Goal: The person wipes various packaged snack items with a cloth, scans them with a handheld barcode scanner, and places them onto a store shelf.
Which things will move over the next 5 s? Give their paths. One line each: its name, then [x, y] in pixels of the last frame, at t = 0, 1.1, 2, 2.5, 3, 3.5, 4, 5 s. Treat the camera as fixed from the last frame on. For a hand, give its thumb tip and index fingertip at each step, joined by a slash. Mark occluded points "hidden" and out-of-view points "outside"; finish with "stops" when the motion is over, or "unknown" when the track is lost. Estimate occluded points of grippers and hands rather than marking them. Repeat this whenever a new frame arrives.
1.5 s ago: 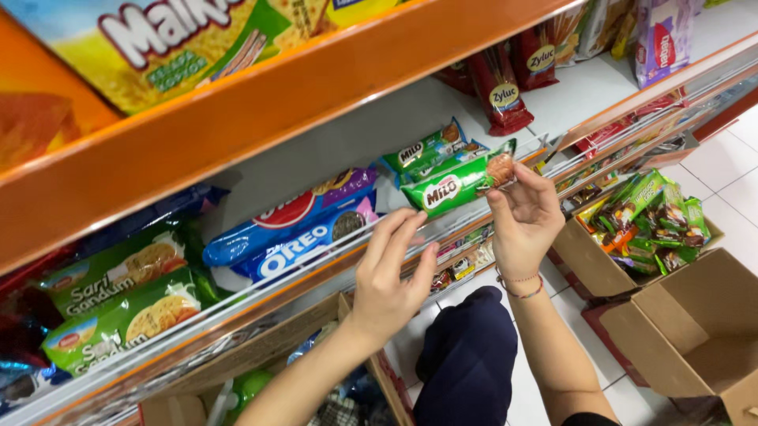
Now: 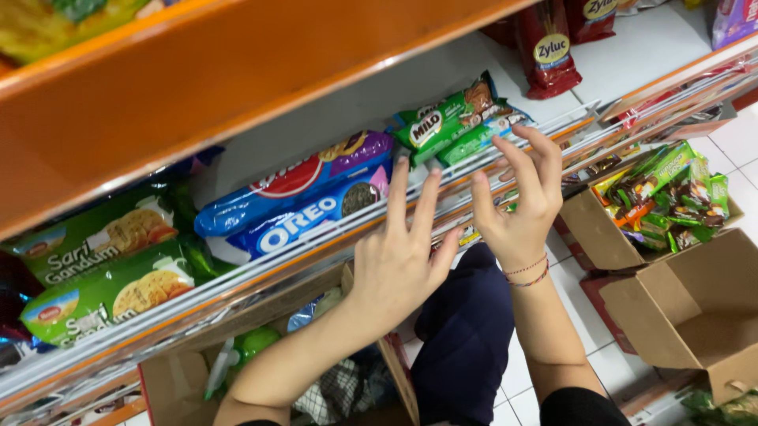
blue Oreo Original pack: hidden hidden hidden [302, 371] [303, 369] [297, 326] [322, 307] [193, 412]
beige cloth: hidden [294, 350] [286, 328] [287, 331] [284, 324] [283, 354] [330, 305] outside
left hand: [458, 234]/[434, 172] [316, 394]/[330, 347] [329, 369]/[329, 365] [345, 375]/[345, 372] [294, 390]/[304, 351] [263, 315]/[271, 315] [342, 340]/[337, 294] outside/[88, 383]
right hand: [479, 172]/[495, 140] [282, 340]/[269, 336] [291, 353]/[280, 345] [291, 357]/[277, 349] [278, 357]/[271, 341] [301, 347]/[297, 321] [314, 323]/[315, 298] outside/[197, 346]

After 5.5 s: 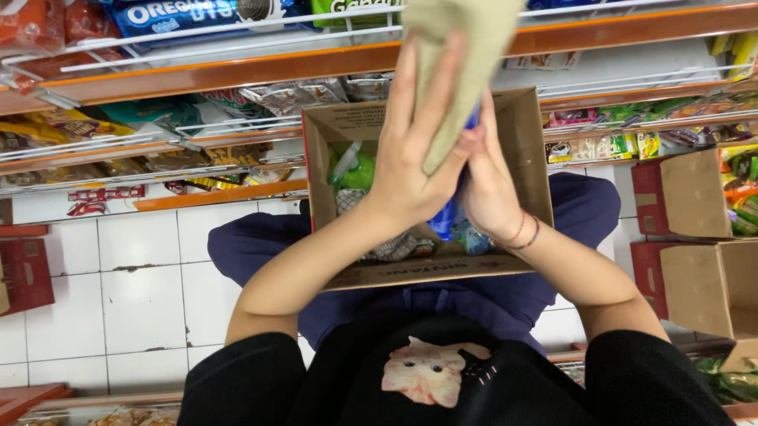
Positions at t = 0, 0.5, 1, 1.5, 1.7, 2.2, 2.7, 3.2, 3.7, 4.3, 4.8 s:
blue Oreo Original pack: [456, 183] [593, 90] [440, 143] [513, 103] [560, 101] [459, 202] [621, 119] [473, 144] [455, 145] [452, 92] [475, 52]
beige cloth: [462, 53] [455, 209] [409, 65] [500, 189] [440, 218] [480, 95] [464, 215] [433, 205] [408, 196] stops
checkered cloth: [385, 245] [385, 245] [385, 245] [385, 245] [385, 245] [385, 245] [385, 245] [385, 245] [355, 196] [406, 153] [402, 144]
left hand: [478, 141]/[462, 73] [415, 232]/[441, 195] [457, 125]/[401, 39] [468, 246]/[494, 212] [393, 225]/[425, 207] [469, 149]/[461, 93] [435, 224]/[455, 216] [424, 202]/[430, 165] [376, 231]/[370, 219] [447, 213]/[413, 121] [435, 229]/[456, 188]
right hand: [484, 125]/[481, 76] [647, 105]/[562, 91] [475, 129]/[437, 126] [544, 114]/[496, 100] [581, 103]/[536, 89] [480, 133]/[456, 100] [694, 119]/[646, 91] [494, 100]/[474, 116] [462, 110]/[464, 102] [459, 131]/[467, 80] [446, 176]/[445, 122]

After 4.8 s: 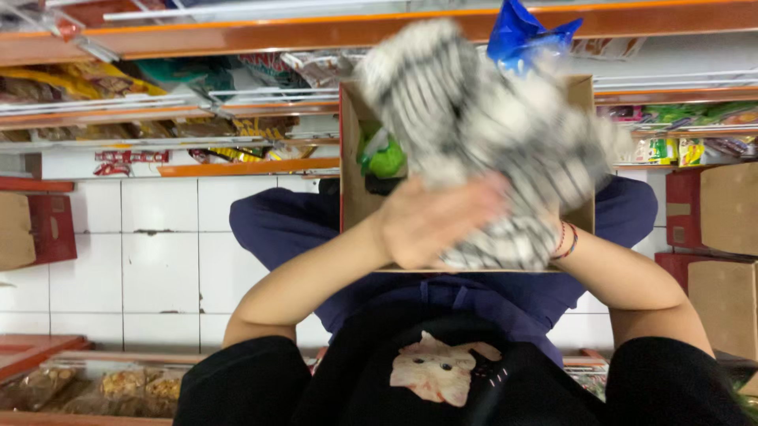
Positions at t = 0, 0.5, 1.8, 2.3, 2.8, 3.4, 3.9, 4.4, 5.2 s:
blue Oreo Original pack: [527, 47] [514, 57] [478, 213] [512, 77] [588, 172] [515, 154] [522, 143] [526, 144] [534, 146]
beige cloth: [432, 194] [432, 194] [432, 194] [432, 194] [432, 194] [445, 198] [457, 224] stops
checkered cloth: [486, 142] hidden [499, 101] [510, 160] [468, 114] [422, 228] stops
black barcode scanner: [381, 185] [381, 185] [381, 185] [381, 185] [381, 185] [381, 185] [381, 185] [481, 162] [500, 144]
left hand: [462, 232]/[490, 191] [506, 223]/[515, 171] [500, 165]/[478, 92] [502, 188]/[504, 159] [452, 151]/[450, 105] [428, 207]/[422, 200] [435, 191]/[433, 184] [451, 190]/[433, 179] [421, 171]/[464, 168]
right hand: [480, 178]/[483, 121] [509, 153]/[489, 125] [503, 147]/[482, 118] [530, 119]/[482, 124] [611, 205]/[536, 180] [530, 151]/[511, 139] [539, 143]/[519, 132] [542, 140]/[525, 131] [563, 129]/[502, 143]

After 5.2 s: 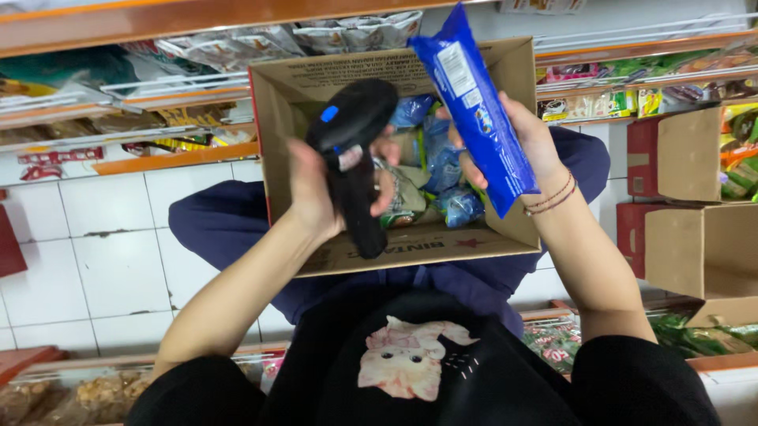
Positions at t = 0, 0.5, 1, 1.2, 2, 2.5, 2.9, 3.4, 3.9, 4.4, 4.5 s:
blue Oreo Original pack: [477, 112] [473, 119] [480, 113] [477, 110] [593, 113] [681, 35] outside outside outside outside outside
black barcode scanner: [353, 148] [395, 169] [390, 152] [412, 162] [412, 159] stops
left hand: [330, 162]/[391, 149] [405, 232]/[398, 191] [395, 219]/[388, 178] [383, 190]/[387, 170] [482, 189]/[499, 122] [523, 71]/[506, 6] [586, 7]/outside [585, 12]/outside [584, 13]/outside [575, 8]/outside [574, 7]/outside
right hand: [506, 90]/[443, 110] [498, 98]/[456, 123] [507, 98]/[460, 120] [488, 114]/[473, 93] [522, 132]/[576, 86] [740, 67]/outside outside outside outside outside outside

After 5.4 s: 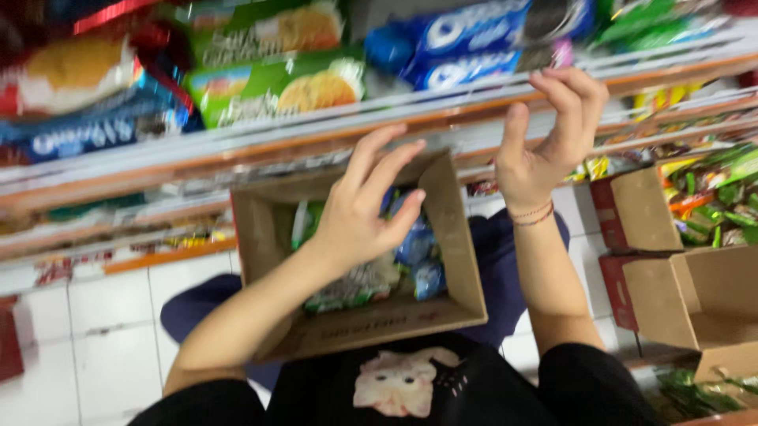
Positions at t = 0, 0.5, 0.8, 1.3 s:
left hand: [416, 195]/[416, 147] [344, 257]/[350, 242] [361, 274]/[368, 267] [383, 284]/[388, 279]
right hand: [515, 101]/[532, 77] [366, 231]/[364, 215] [380, 242]/[382, 224] [380, 240]/[378, 221]

